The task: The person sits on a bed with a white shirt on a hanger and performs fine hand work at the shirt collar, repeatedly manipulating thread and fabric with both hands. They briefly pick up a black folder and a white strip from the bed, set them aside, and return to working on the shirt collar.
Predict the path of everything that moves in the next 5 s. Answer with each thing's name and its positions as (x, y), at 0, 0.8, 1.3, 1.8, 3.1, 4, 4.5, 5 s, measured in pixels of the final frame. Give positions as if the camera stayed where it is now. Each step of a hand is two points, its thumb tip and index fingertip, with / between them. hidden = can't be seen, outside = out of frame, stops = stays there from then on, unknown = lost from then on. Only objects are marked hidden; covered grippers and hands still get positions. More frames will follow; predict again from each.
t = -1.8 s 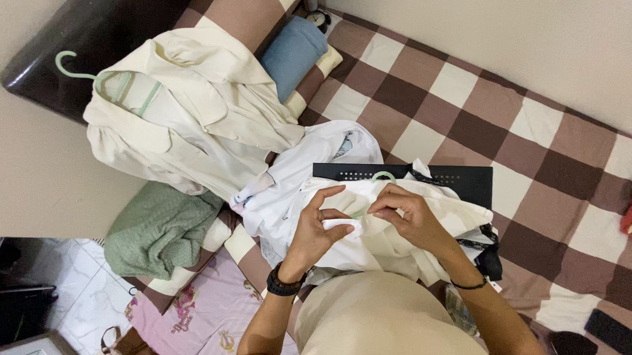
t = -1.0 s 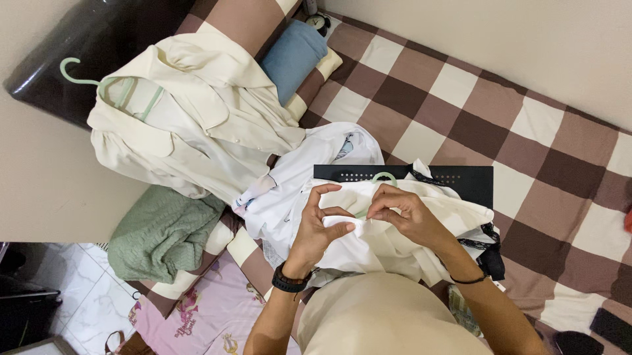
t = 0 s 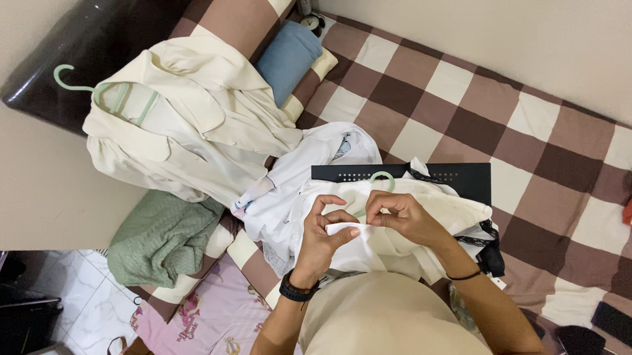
white shirt on a green hanger: (380, 230) (378, 237) (377, 233) (384, 221) (393, 228) (396, 226) (389, 230) (389, 226)
sewing needle with white thread: (364, 223) (360, 224) (364, 215) (378, 226) (384, 241) (384, 223) (567, 212) (579, 224)
left hand: (360, 232)/(344, 206) (357, 239)/(350, 219) (354, 233)/(353, 227) (357, 239)/(362, 232) (380, 245)/(378, 244) (381, 226)/(378, 228) (361, 226)/(359, 227) (350, 218)/(348, 219)
right hand: (370, 223)/(370, 225) (365, 223)/(366, 225) (372, 211)/(373, 212) (392, 223)/(383, 223) (386, 241)/(389, 242) (389, 218)/(394, 222) (568, 209)/(583, 207) outside

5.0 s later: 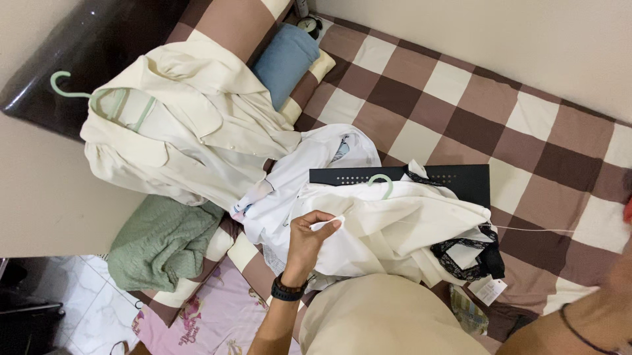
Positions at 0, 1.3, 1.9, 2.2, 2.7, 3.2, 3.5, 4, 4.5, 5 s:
white shirt on a green hanger: (377, 231) (375, 233) (367, 237) (361, 238) (356, 233) (358, 236) (350, 242) (363, 244) (361, 244) (346, 244)
sewing needle with white thread: (563, 231) (354, 235) (346, 234) (342, 234) (335, 242) (426, 158) (491, 151) (391, 194) (345, 237) (326, 239)
left hand: (339, 223)/(337, 223) (347, 242)/(347, 235) (339, 243)/(337, 239) (334, 242)/(333, 237) (327, 251)/(334, 244) (334, 252)/(336, 248) (319, 261)/(319, 258) (334, 250)/(335, 240) (326, 238)/(323, 221) (327, 224)/(332, 233)
right hand: (622, 226)/outside (356, 239)/(359, 236) (344, 236)/(350, 231) (347, 236)/(348, 235) (338, 246)/(340, 241) (428, 151)/(426, 165) (493, 135)/(488, 144) (392, 200)/(389, 194) (345, 243)/(347, 241) (333, 249)/(333, 239)

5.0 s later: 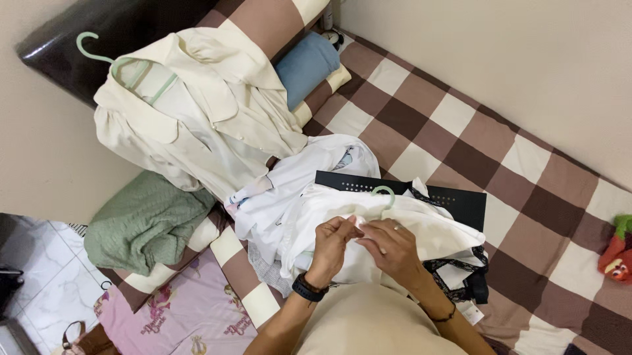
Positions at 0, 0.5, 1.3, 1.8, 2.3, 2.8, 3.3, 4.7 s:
sewing needle with white thread: (357, 228) (372, 234) (371, 231) (372, 232) (377, 229) (375, 228) (413, 201) (374, 235)
left hand: (352, 217)/(355, 227) (362, 224)/(363, 229) (360, 222)/(362, 228) (364, 225)/(366, 229) (369, 226)/(366, 237) (371, 231)/(368, 237) (378, 242)/(367, 250) (361, 223)/(361, 228)
right hand: (363, 240)/(365, 228) (378, 241)/(376, 237) (375, 236)/(374, 234) (376, 237)/(375, 238) (384, 232)/(388, 226) (378, 234)/(383, 224) (411, 204)/(417, 204) (377, 239)/(378, 237)

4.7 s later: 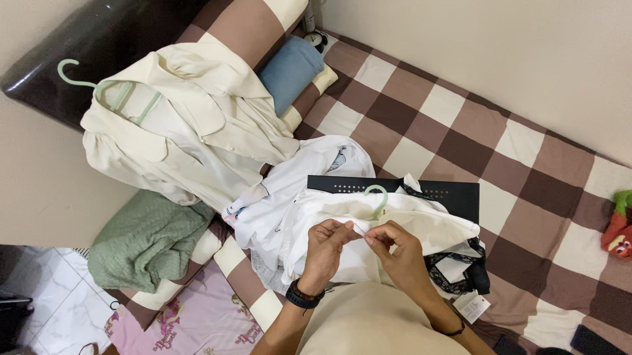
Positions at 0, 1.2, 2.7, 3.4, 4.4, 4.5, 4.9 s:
sewing needle with white thread: (363, 236) (364, 235) (362, 230) (401, 221) (570, 244) (589, 255) (571, 261)
left hand: (350, 224)/(351, 230) (360, 235)/(358, 243) (345, 222)/(340, 232) (341, 223)/(338, 232) (335, 215)/(333, 227) stops
right hand: (367, 240)/(367, 237) (366, 237)/(370, 227) (367, 234)/(366, 234) (407, 222)/(403, 222) (602, 246)/(593, 243) (609, 258)/(600, 253) (589, 261)/(582, 255)

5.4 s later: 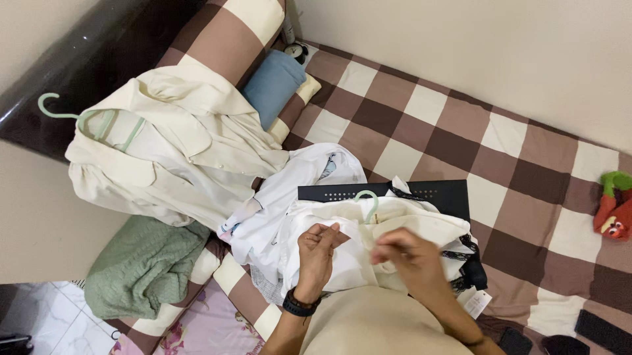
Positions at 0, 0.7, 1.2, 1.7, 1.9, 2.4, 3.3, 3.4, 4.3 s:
white shirt on a green hanger: (360, 243) (360, 244) (359, 245) (363, 251) (368, 254) (385, 256) (365, 249) (368, 249) (391, 250)
sewing needle with white thread: (374, 252) (350, 243) (351, 243) (353, 250) (352, 251) (370, 245) outside outside (542, 253)
left hand: (336, 225)/(337, 232) (335, 232)/(336, 241) (340, 237)/(339, 247) (351, 251)/(351, 255) (345, 254)/(341, 260) (365, 256)/(361, 258) (336, 241)/(331, 249) (344, 241)/(337, 249) (326, 195)/(323, 194)
right hand: (382, 248)/(378, 247) (354, 248)/(351, 245) (355, 246)/(354, 249) (351, 250)/(364, 236) (352, 251)/(359, 250) (370, 243)/(376, 245) outside outside (577, 238)/(574, 240)

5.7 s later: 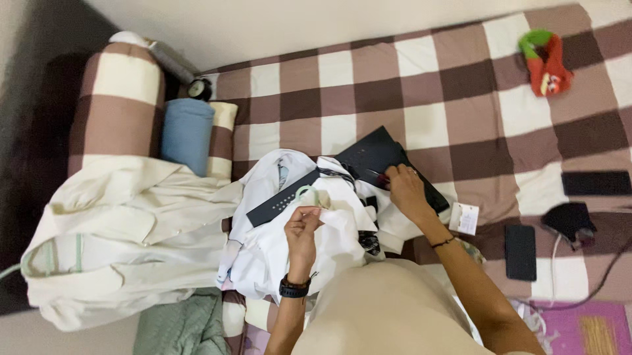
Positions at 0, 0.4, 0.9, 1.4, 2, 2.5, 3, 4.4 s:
small red-handled thread snips: (380, 177) (342, 201) (336, 213) (331, 207) (326, 203) (371, 168) (368, 176) (368, 176)
left hand: (318, 209)/(321, 209) (314, 205)/(317, 205) (315, 204)/(317, 202) (312, 207)/(314, 205) (321, 212)/(322, 211) (287, 217)/(290, 217) (273, 229)/(273, 222) (302, 234)/(293, 217)
right hand: (381, 178)/(384, 168) (357, 205)/(348, 194) (340, 221)/(337, 209) (338, 213)/(333, 200) (332, 205)/(328, 195) (367, 164)/(368, 152) (411, 342)/(367, 332) (313, 241)/(317, 241)

